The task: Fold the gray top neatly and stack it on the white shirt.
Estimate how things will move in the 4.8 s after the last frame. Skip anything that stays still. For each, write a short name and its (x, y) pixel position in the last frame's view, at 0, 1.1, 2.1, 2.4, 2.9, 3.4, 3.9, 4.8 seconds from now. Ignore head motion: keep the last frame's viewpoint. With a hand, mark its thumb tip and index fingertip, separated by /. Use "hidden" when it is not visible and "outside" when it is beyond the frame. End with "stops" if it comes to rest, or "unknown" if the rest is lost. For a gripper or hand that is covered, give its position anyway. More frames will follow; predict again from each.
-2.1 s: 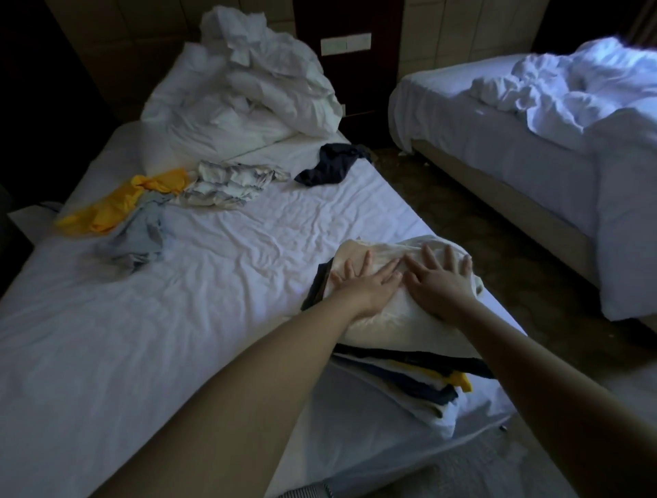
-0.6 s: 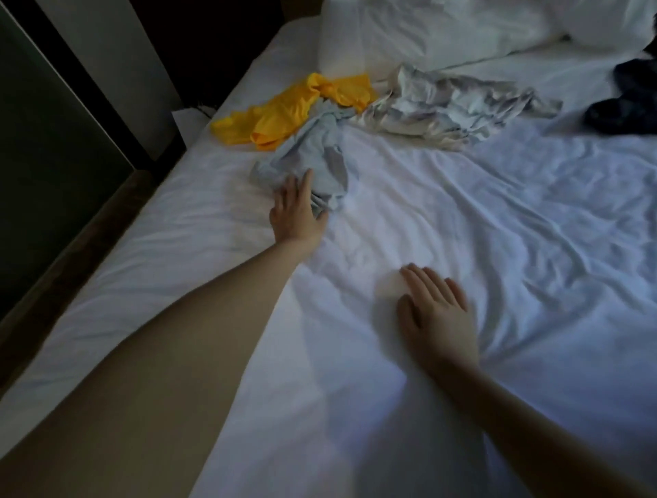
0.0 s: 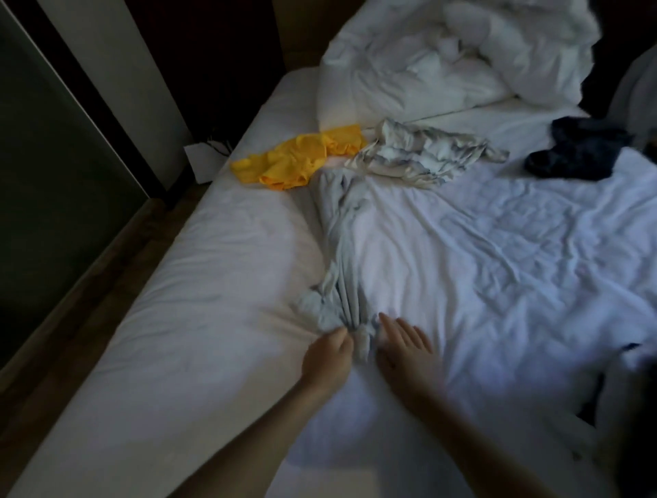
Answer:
gray top: (341, 262) outside outside outside hidden hidden hidden outside
left hand: (351, 337)/(346, 351) outside outside (376, 409)/(402, 365) outside unknown
right hand: (378, 356)/(380, 330) outside outside outside unknown

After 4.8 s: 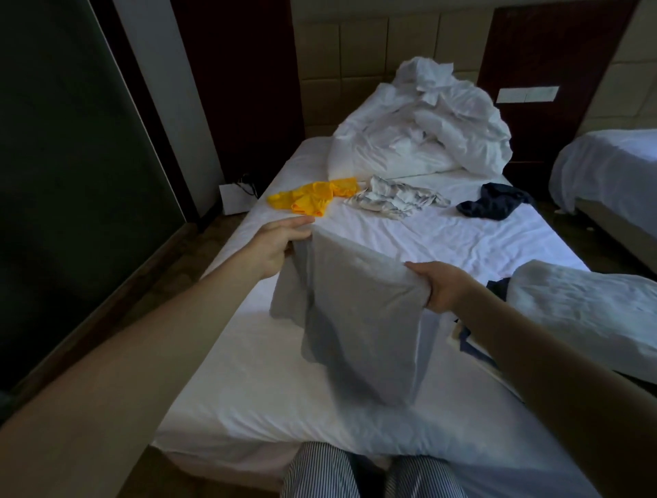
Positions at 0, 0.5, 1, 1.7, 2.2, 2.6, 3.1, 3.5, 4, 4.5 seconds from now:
gray top: (357, 310) (363, 262) (365, 247) (361, 330) (362, 336) (362, 336) (354, 342) (372, 299) (517, 262) (588, 323)
left hand: (311, 232)/(314, 219) (303, 201)/(298, 194) (307, 226)/(303, 218) (308, 297)/(306, 298) (364, 338)/(362, 325) (337, 323)/(324, 309) (323, 329)/(312, 340) (340, 287)/(339, 290) (485, 237)/(478, 243) (561, 279)/(542, 290)
right hand: (399, 267)/(395, 273) (420, 205)/(422, 205) (422, 226)/(420, 223) (406, 307)/(409, 310) (367, 351)/(370, 343) (392, 332)/(399, 327) (385, 333)/(394, 336) (422, 280)/(406, 285) (630, 250)/(603, 245) outside

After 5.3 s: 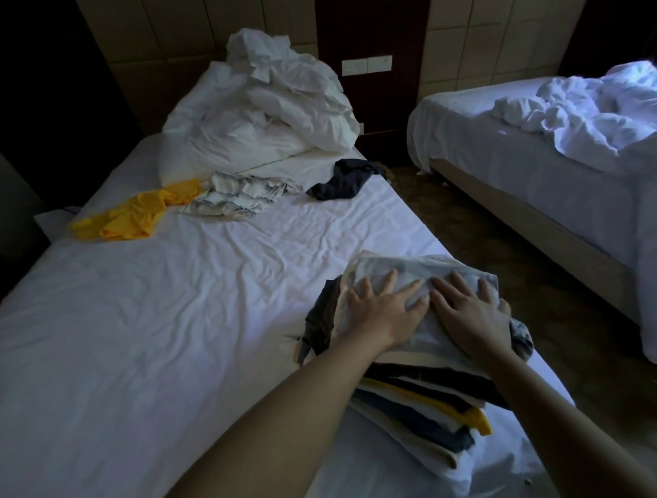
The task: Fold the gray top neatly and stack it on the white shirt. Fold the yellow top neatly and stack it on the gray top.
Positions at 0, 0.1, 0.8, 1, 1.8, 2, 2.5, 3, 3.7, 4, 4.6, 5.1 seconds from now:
yellow T-shirt: (133, 214) (133, 214) (133, 214) (133, 214) (133, 214) (133, 214) (133, 214) (135, 215) (129, 268) (111, 296) (5, 386) (102, 382)
left hand: (427, 293)/(423, 276) (420, 295)/(417, 277) (396, 293)/(387, 269) (360, 289)/(354, 273) (138, 247)/(143, 241) (123, 248)/(125, 245) (113, 235)/(107, 234) (137, 241)/(134, 243) (155, 320)/(135, 324) (112, 283)/(97, 294) outside (8, 300)/(37, 291)
right hand: (434, 289)/(430, 273) (428, 289)/(424, 273) (419, 290)/(420, 272) (361, 280)/(366, 270) (178, 242)/(176, 228) (169, 238)/(166, 226) (174, 246)/(174, 231) (177, 251)/(181, 245) (139, 332)/(166, 298) (143, 302)/(162, 296) outside outside/(19, 244)

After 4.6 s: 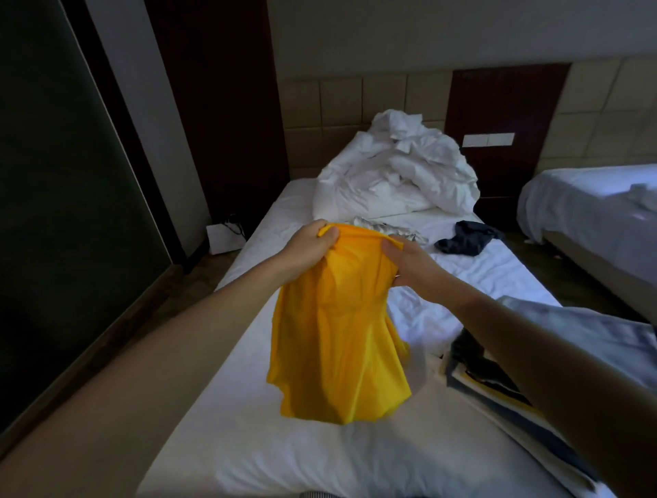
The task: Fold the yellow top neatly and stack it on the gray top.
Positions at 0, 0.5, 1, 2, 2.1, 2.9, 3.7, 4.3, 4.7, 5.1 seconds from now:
yellow T-shirt: (339, 323) (385, 335) (409, 317) (394, 336) (388, 340) (388, 324) (345, 236) (332, 229) (328, 373) (326, 397)
left hand: (338, 222)/(339, 226) (387, 280)/(372, 279) (372, 310)/(379, 312) (371, 249)/(377, 248) (389, 249)/(394, 251) (309, 268)/(311, 277) (266, 152)/(269, 157) (247, 194)/(247, 187) (224, 376)/(221, 380) (248, 371)/(254, 376)
right hand: (378, 237)/(368, 240) (375, 232)/(372, 255) (431, 199)/(407, 209) (389, 238)/(390, 239) (374, 248)/(370, 234) (434, 241)/(459, 253) (423, 150)/(421, 150) (415, 170)/(415, 178) (452, 367)/(455, 365) (403, 385)/(401, 387)

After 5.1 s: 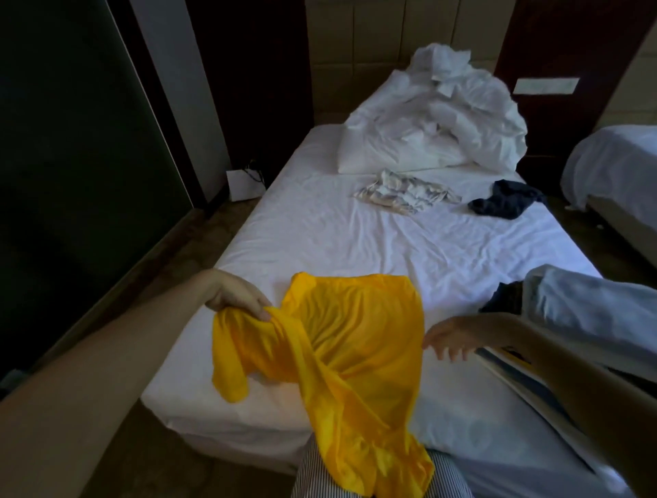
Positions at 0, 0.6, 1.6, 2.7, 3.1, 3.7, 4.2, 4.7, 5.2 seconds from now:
yellow T-shirt: (347, 354) (362, 355) (364, 330) (361, 338) (364, 332) (359, 243) (361, 248) (359, 214) (358, 356)
left hand: (269, 322)/(275, 328) (317, 280)/(330, 282) (275, 307)/(274, 301) (353, 301)/(343, 276) (350, 292)/(344, 295) (318, 180)/(312, 188) (305, 191)/(306, 183) (302, 162)/(300, 162) (290, 344)/(295, 342)
right hand: (428, 349)/(424, 351) (343, 397)/(339, 369) (431, 279)/(431, 288) (341, 362)/(351, 380) (339, 348)/(335, 348) (434, 196)/(436, 201) (431, 193)/(435, 197) (428, 168)/(433, 164) (430, 345)/(417, 327)

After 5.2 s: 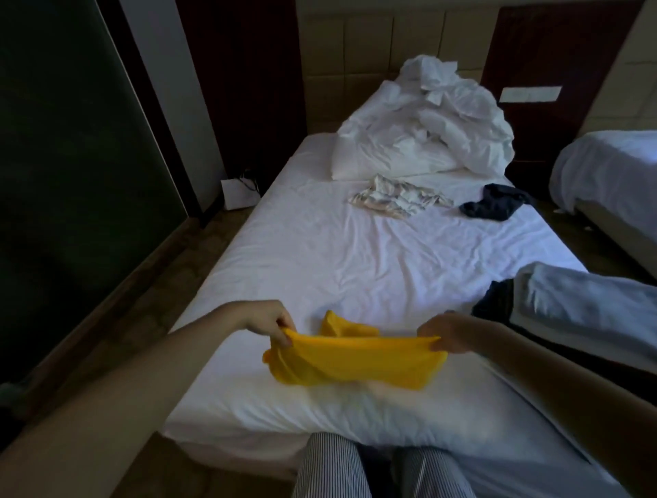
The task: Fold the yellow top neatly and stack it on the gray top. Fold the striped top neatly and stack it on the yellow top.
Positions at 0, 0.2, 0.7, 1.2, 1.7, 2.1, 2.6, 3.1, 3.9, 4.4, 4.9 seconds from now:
yellow T-shirt: (355, 355) (354, 376) (352, 356) (352, 356) (352, 354) (367, 352) (494, 268) (638, 311) (638, 298) stops
left hand: (287, 343)/(292, 341) (285, 373)/(291, 371) (307, 310)/(311, 297) (342, 345)/(335, 324) (307, 346)/(275, 354) (325, 339)/(320, 336) (425, 242)/(421, 237) (552, 286)/(529, 287) (577, 307)/(572, 293) (596, 293)/(586, 282) (500, 247)/(493, 237)
right hand: (425, 341)/(412, 324) (429, 378)/(427, 369) (385, 310)/(380, 300) (373, 350)/(377, 335) (398, 346)/(413, 354) (406, 338)/(412, 345) (547, 261)/(543, 262) outside (580, 303)/(578, 290) (602, 292)/(596, 283) (523, 246)/(514, 236)

